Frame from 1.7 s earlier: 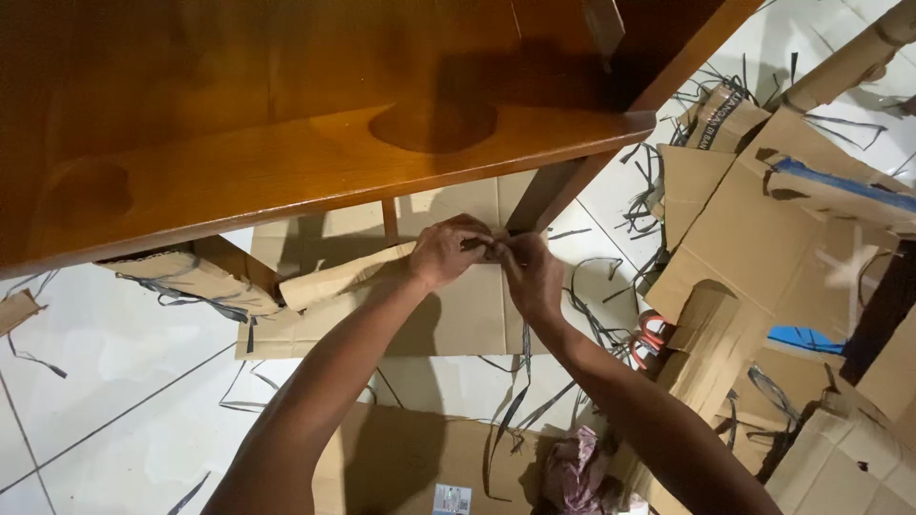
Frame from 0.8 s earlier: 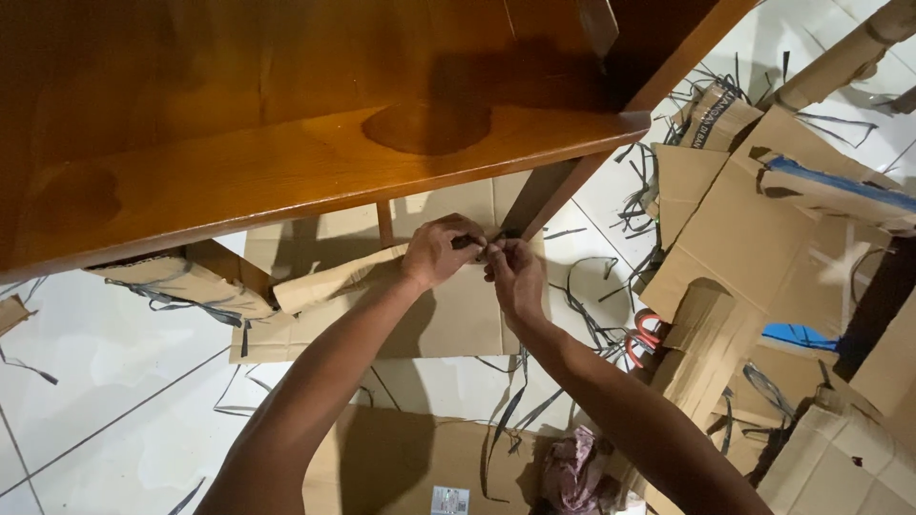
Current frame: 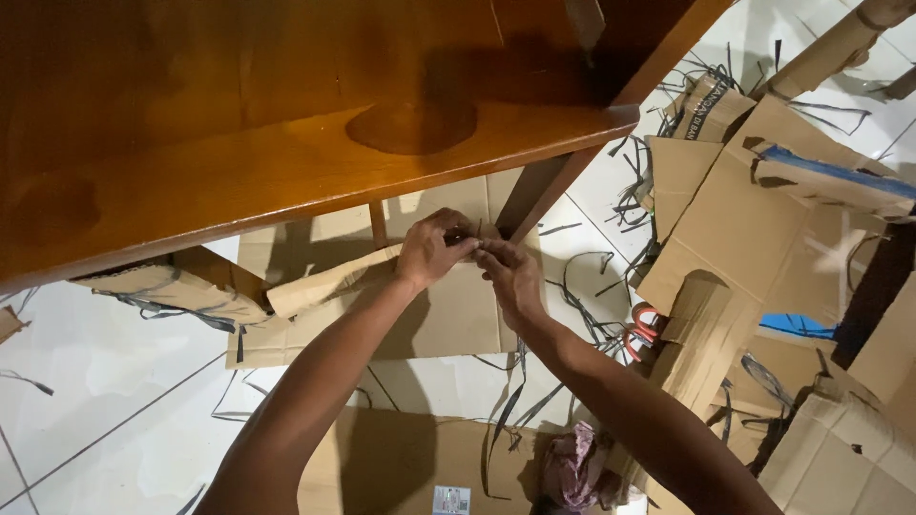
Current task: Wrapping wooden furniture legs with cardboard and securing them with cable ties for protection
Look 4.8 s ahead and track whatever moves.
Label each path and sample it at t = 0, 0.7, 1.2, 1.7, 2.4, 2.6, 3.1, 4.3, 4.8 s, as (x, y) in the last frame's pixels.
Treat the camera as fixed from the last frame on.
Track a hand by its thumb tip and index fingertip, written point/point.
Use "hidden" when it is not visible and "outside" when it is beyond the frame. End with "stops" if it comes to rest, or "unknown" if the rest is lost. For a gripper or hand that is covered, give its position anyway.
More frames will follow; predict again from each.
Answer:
left hand: (477, 237)/(472, 229) (482, 250)/(483, 242) (480, 241)/(473, 235) (470, 236)/(472, 231) (459, 229)/(459, 223) (468, 230)/(466, 225) (471, 221)/(466, 219) (481, 231)/(482, 228) (482, 231)/(480, 228)
right hand: (475, 251)/(478, 243) (493, 251)/(484, 253) (486, 251)/(489, 254) (480, 248)/(483, 253) (486, 271)/(482, 267) (490, 267)/(479, 255) (485, 263)/(479, 268) (494, 262)/(476, 255) (493, 261)/(482, 268)

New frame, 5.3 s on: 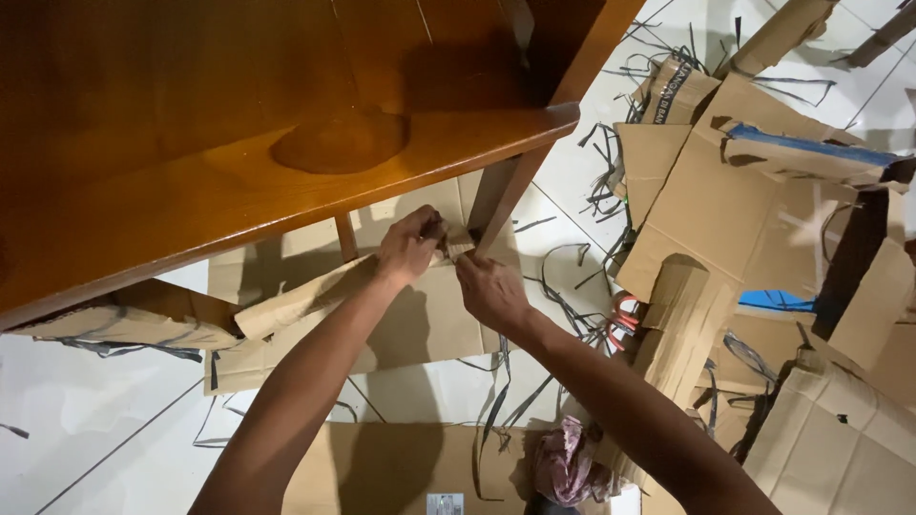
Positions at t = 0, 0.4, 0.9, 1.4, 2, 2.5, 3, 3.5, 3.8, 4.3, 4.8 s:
left hand: (441, 226)/(441, 227) (438, 221)/(440, 222) (444, 226)/(443, 222) (442, 221)/(445, 220) (431, 221)/(440, 218) (450, 244)/(445, 235) stops
right hand: (461, 270)/(462, 273) (463, 274)/(461, 275) (457, 264)/(449, 259) (454, 262)/(454, 265) (452, 269)/(450, 261) (454, 267)/(451, 266) (455, 267)/(450, 261) (454, 264)/(452, 257) (462, 271)/(450, 254) (442, 266)/(439, 267) (451, 257)/(446, 256)

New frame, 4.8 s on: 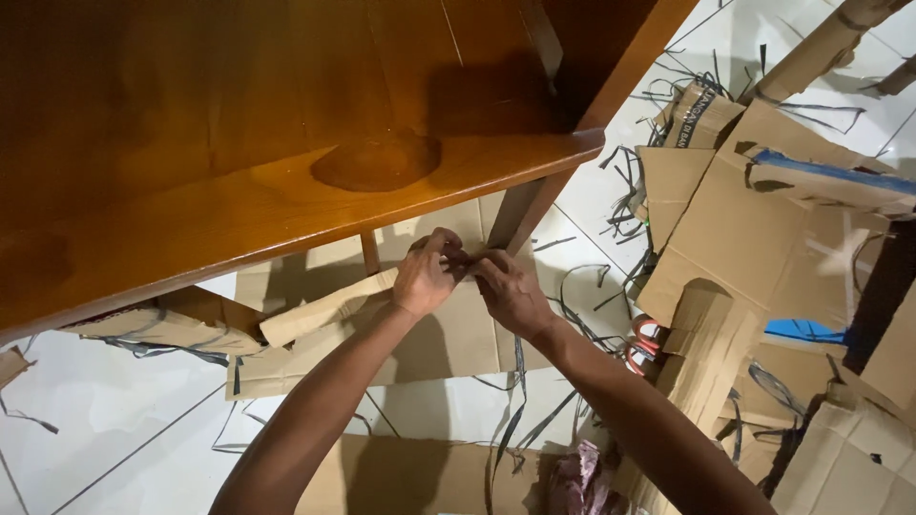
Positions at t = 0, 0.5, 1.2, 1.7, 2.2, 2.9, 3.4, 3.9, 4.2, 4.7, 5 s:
left hand: (466, 264)/(456, 249) (464, 264)/(460, 250) (462, 269)/(459, 249) (459, 265)/(459, 254) (460, 271)/(466, 268) (460, 268)/(461, 270) (456, 265)/(452, 265) stops
right hand: (472, 273)/(467, 272) (469, 268)/(471, 262) (476, 273)/(477, 269) (469, 269)/(467, 271) (470, 271)/(469, 275) (470, 268)/(470, 273) (477, 279)/(481, 286) (483, 293)/(484, 295) (479, 288)/(474, 287) (471, 284)/(470, 288) (474, 292)/(473, 295)

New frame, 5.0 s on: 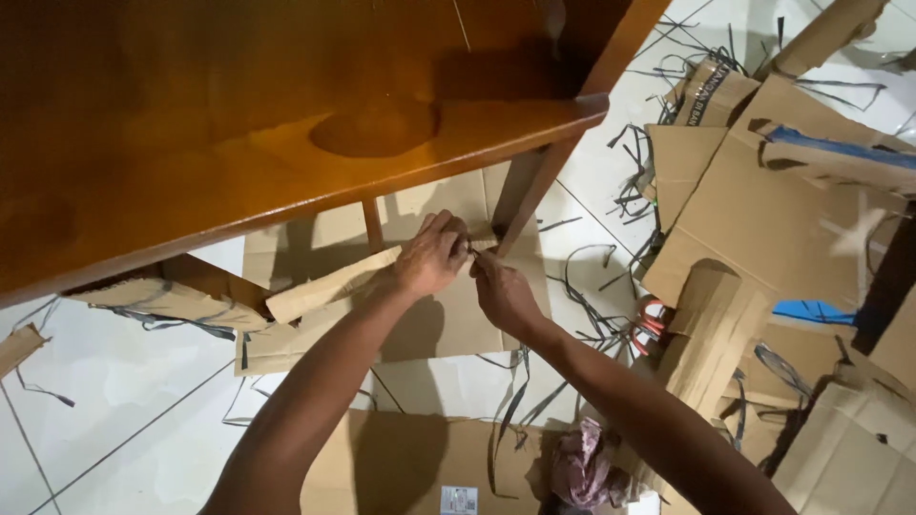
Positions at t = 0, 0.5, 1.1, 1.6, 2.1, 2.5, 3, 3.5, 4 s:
black plastic tie strip: (522, 385) (522, 385) (522, 385) (519, 369) (472, 373) (467, 373) (466, 370) (467, 366) (468, 357)
left hand: (466, 245)/(458, 244) (439, 260)/(428, 244) (450, 318)/(458, 296) (460, 380)/(470, 368) (470, 353)/(467, 353) (464, 359)/(457, 354) (461, 356)/(457, 351) (462, 350)/(460, 351) (463, 343)/(462, 345)
right hand: (478, 271)/(477, 275) (484, 354)/(477, 354) (556, 356)/(549, 353) (519, 368)/(515, 361) (470, 392)/(473, 377) (467, 368)/(467, 363) (465, 365)/(461, 365) (468, 362)/(469, 361) (472, 354)/(470, 353)

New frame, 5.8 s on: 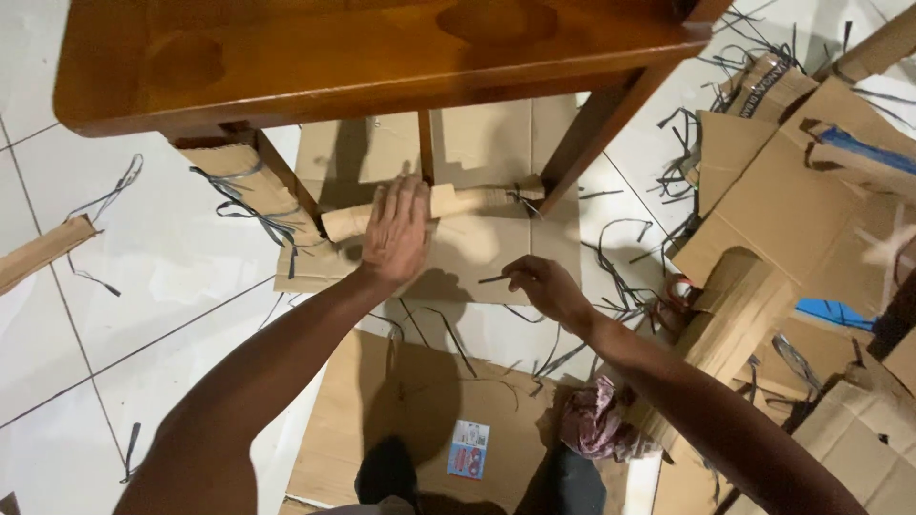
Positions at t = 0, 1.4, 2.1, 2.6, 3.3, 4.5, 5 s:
black plastic tie strip: (508, 278) (476, 272) (436, 237) (437, 236) (438, 234) (442, 207) (445, 198)
left hand: (429, 229)/(424, 191) (426, 232)/(405, 212) (428, 190)/(413, 181) (433, 172)/(429, 174) (442, 181)/(443, 184) (442, 199)/(434, 204) (441, 194)/(437, 193)
right hand: (513, 271)/(503, 270) (450, 201)/(458, 212) (439, 189)/(444, 194) (443, 192)/(445, 197) (448, 193)/(446, 197) (445, 218)/(441, 224) (452, 172)/(456, 182)

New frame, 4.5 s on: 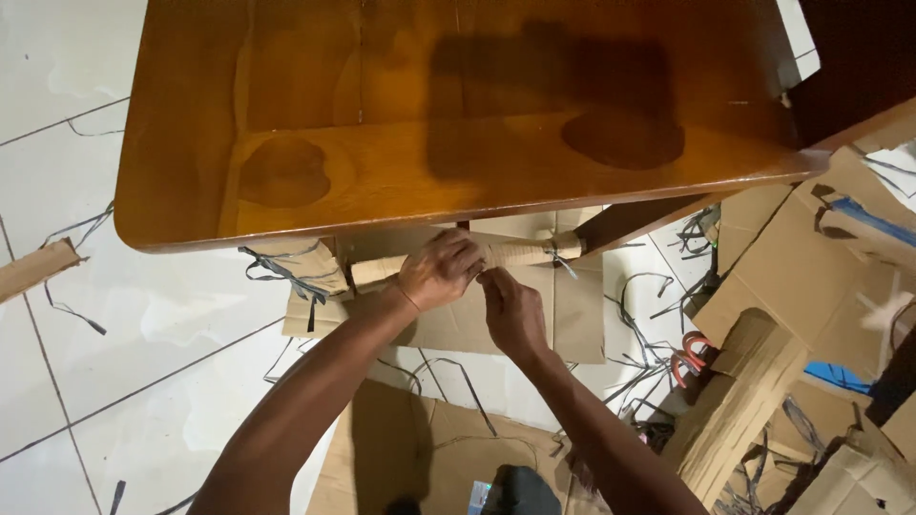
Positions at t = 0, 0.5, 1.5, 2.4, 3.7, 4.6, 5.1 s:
left hand: (484, 259)/(475, 263) (482, 253)/(477, 250) (483, 249)/(479, 252) (485, 238)/(483, 239) (490, 233)/(492, 236) (493, 244)/(493, 242) (495, 239)/(492, 245)
right hand: (487, 280)/(481, 284) (497, 231)/(497, 239) (508, 271)/(509, 272) (460, 286)/(470, 287) (495, 288)/(486, 280) (514, 268)/(504, 271) (497, 260)/(497, 267)

